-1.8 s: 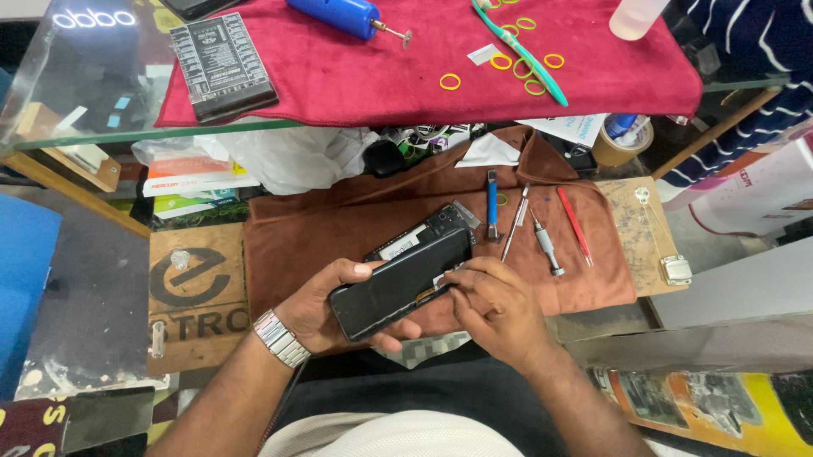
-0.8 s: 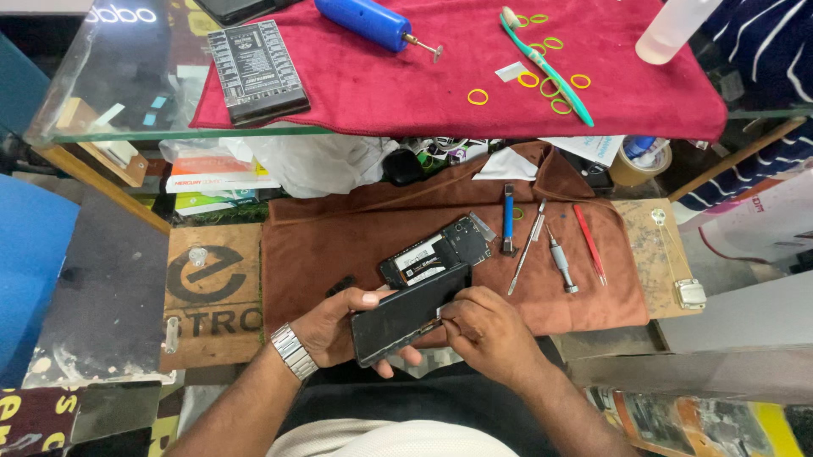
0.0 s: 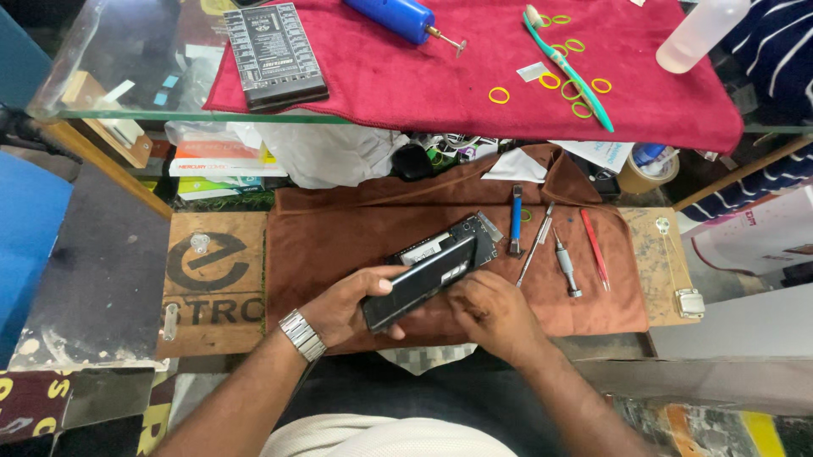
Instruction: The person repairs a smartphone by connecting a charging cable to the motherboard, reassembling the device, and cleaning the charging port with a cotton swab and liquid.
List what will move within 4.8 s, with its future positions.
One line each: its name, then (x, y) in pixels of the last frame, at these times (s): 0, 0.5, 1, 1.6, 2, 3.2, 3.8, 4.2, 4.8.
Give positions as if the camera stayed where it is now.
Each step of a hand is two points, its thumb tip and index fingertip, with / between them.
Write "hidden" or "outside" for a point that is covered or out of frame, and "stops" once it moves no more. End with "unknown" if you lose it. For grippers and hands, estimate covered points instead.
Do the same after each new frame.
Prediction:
black phone back housing: (420, 283) (447, 247) (428, 220) (421, 214) (419, 216) (422, 222) (419, 211) (423, 201) (411, 207)
left hand: (389, 284)/(427, 277) (427, 239)/(431, 241) (406, 237)/(404, 224) (395, 238)/(397, 228) (395, 242)/(397, 234) (397, 245)/(395, 231) (396, 243)/(381, 194) (410, 252)/(426, 215) (426, 263)/(441, 235)
right hand: (457, 308)/(454, 291) (478, 256)/(477, 244) (459, 229)/(455, 223) (459, 231)/(452, 227) (458, 231)/(451, 226) (468, 247)/(450, 230) (465, 250)/(456, 237) (468, 242)/(452, 224) (460, 233)/(452, 225)

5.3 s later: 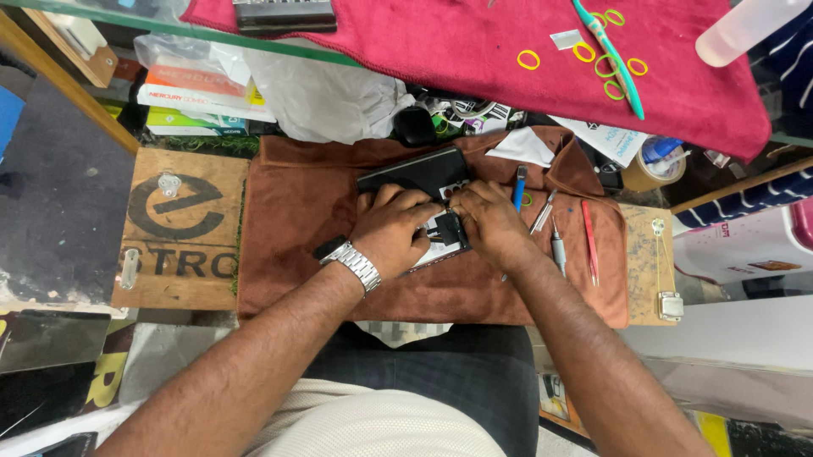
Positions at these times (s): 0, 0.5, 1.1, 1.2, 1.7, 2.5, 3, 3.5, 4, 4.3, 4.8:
small black plastic cover plate: (329, 248) (329, 248) (329, 248) (329, 248) (329, 248) (329, 248) (329, 248) (329, 246) (336, 264) (410, 280) (496, 231)
left hand: (424, 239)/(439, 212) (424, 239)/(439, 212) (424, 245)/(439, 218) (425, 247)/(440, 219) (425, 248)/(440, 221) (424, 248)/(439, 221) (427, 249)/(445, 219) (312, 255)/(317, 231) (347, 264)/(341, 258) (406, 278)/(408, 273) (453, 274)/(443, 216)
right hand: (461, 211)/(452, 202) (465, 216)/(452, 201) (466, 225)/(452, 207) (465, 227)/(452, 209) (463, 228)/(454, 209) (461, 221)/(453, 209) (475, 240)/(455, 208) (476, 243)/(463, 216) (461, 264)/(459, 244) (424, 292)/(418, 277) (511, 239)/(505, 227)

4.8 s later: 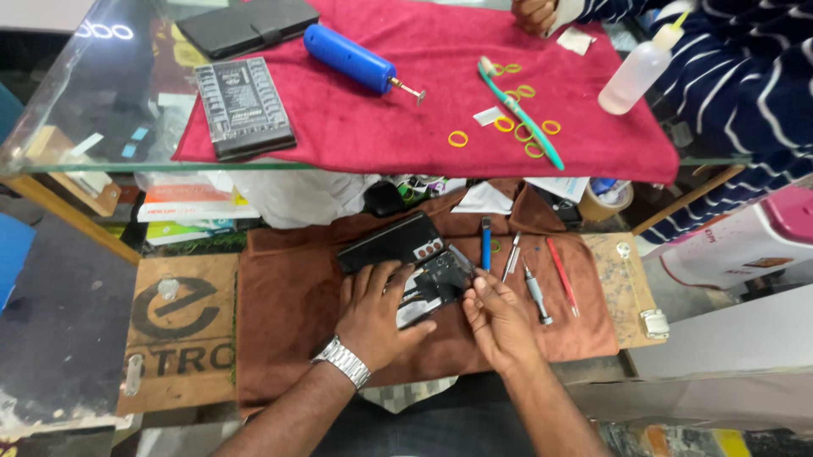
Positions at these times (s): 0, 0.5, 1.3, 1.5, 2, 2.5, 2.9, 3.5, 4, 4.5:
smartphone body with screen and motherboard: (420, 289) (409, 290) (394, 304) stops
small black plastic cover plate: (467, 275) (470, 274) (421, 279) (418, 280) (417, 281) (416, 281) (417, 281) stops
left hand: (428, 323)/(410, 271) (411, 329)/(404, 281) (390, 334)/(387, 289) (389, 333)/(387, 288) (389, 335)/(386, 290) (389, 334)/(387, 288) (390, 335)/(386, 289) (390, 339)/(386, 294) (394, 335)/(388, 292) (394, 334)/(390, 291)
right hand: (481, 281)/(474, 270) (486, 289)/(475, 278) (441, 290)/(427, 277) (431, 290)/(426, 278) (427, 284)/(424, 275) (429, 298)/(423, 279) (424, 301)/(418, 278) (422, 298)/(412, 277) (443, 320)/(426, 296) (445, 299)/(448, 271)

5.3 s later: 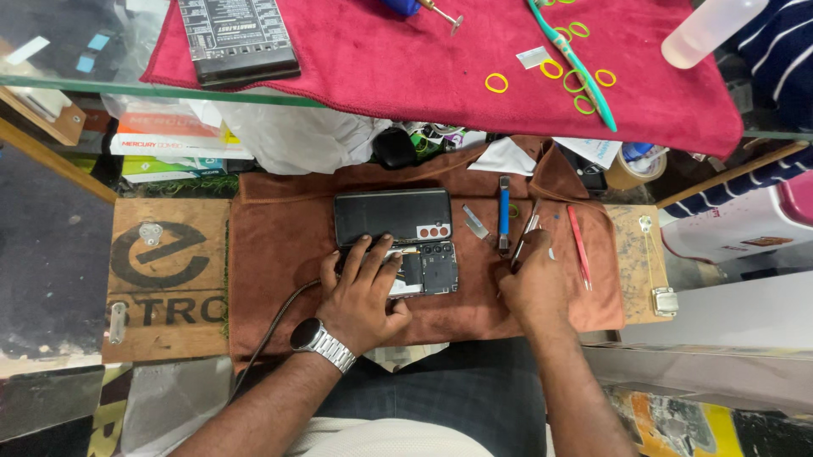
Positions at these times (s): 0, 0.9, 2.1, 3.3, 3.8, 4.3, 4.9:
black phone back housing: (393, 217) (393, 217) (393, 217) (393, 217) (393, 217) (401, 220) (414, 281)
thin metal spudger: (523, 237) (504, 220) (483, 206) (520, 241) (527, 242) (530, 259) (530, 259)
left hand: (397, 302)/(393, 259) (395, 303)/(391, 262) (396, 305)/(391, 263) (400, 304)/(395, 260) (399, 302)/(390, 259) (370, 238)/(351, 186) (388, 326)/(380, 283)
right hand: (502, 269)/(533, 237) (457, 239)/(453, 237) (445, 237)/(449, 234) (478, 251)/(486, 235) (514, 277)/(540, 255) (513, 293)/(525, 283) (514, 303)/(527, 291)

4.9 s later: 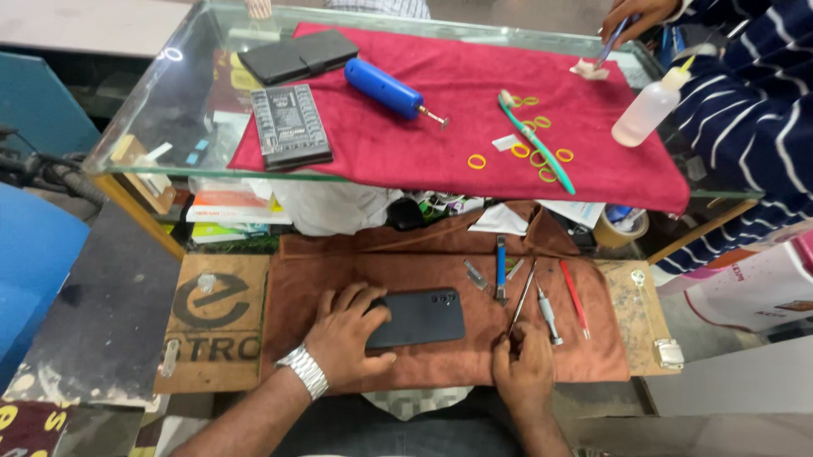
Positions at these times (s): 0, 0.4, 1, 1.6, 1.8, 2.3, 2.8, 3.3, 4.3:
black phone back housing: (412, 319) (414, 321) (415, 328) (415, 349) (419, 338) (360, 260) (370, 289) (369, 300) (362, 314)
smartphone body with screen and motherboard: hidden hidden hidden hidden hidden (367, 259) (378, 287) (376, 299) (374, 311)
charging cable with white plug: hidden hidden hidden hidden hidden (385, 399) (411, 370) (410, 380) hidden
left hand: (389, 359)/(382, 320) (404, 360)/(407, 321) (398, 367)/(427, 309) (393, 396)/(421, 328) (414, 374)/(418, 306) (336, 268)/(385, 247) (345, 273)/(402, 264) (323, 273)/(400, 276) (360, 317)/(394, 295)
right hand: (506, 338)/(516, 327) (505, 339)/(513, 326) (505, 343)/(514, 329) (506, 344)/(519, 328) (500, 349)/(518, 332) (382, 364)/(361, 366) (400, 376)/(393, 384) (397, 387)/(392, 388) (399, 388)/(395, 377)

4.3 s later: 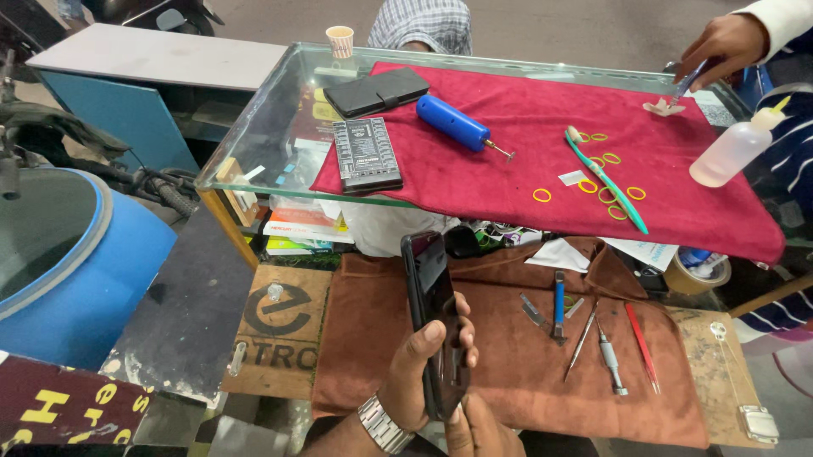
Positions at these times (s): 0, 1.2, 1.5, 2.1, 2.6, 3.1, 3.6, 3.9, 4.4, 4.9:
black phone back housing: (431, 325) (430, 342) (427, 344) (433, 344) (457, 389) (483, 380) (493, 370) (497, 378) (483, 390) (435, 356)
smartphone body with screen and motherboard: (441, 325) (440, 342) (436, 344) (438, 344) (457, 392) (478, 389) (486, 383) (489, 389) (480, 410) (428, 359)
charging cable with white plug: hidden (472, 429) (470, 432) (502, 411) (528, 394) (553, 405) (450, 442) (456, 437) (487, 412) (515, 390)
left hand: (433, 326)/(463, 311) (415, 340)/(457, 308) (406, 345)/(452, 307) (424, 366)/(453, 328) (435, 388)/(445, 390) (455, 357)/(464, 329) (459, 364)/(471, 337) (458, 374)/(471, 345) (478, 388)/(473, 334) (384, 284)/(395, 273)
right hand: (457, 405)/(451, 396) (415, 442)/(455, 366) (417, 438)/(453, 368) (428, 430)/(444, 368) (483, 384)/(515, 378) (508, 387)/(526, 355) (514, 387)/(525, 354) (523, 401)/(538, 365) (504, 407)/(531, 363) (467, 454)/(477, 382)

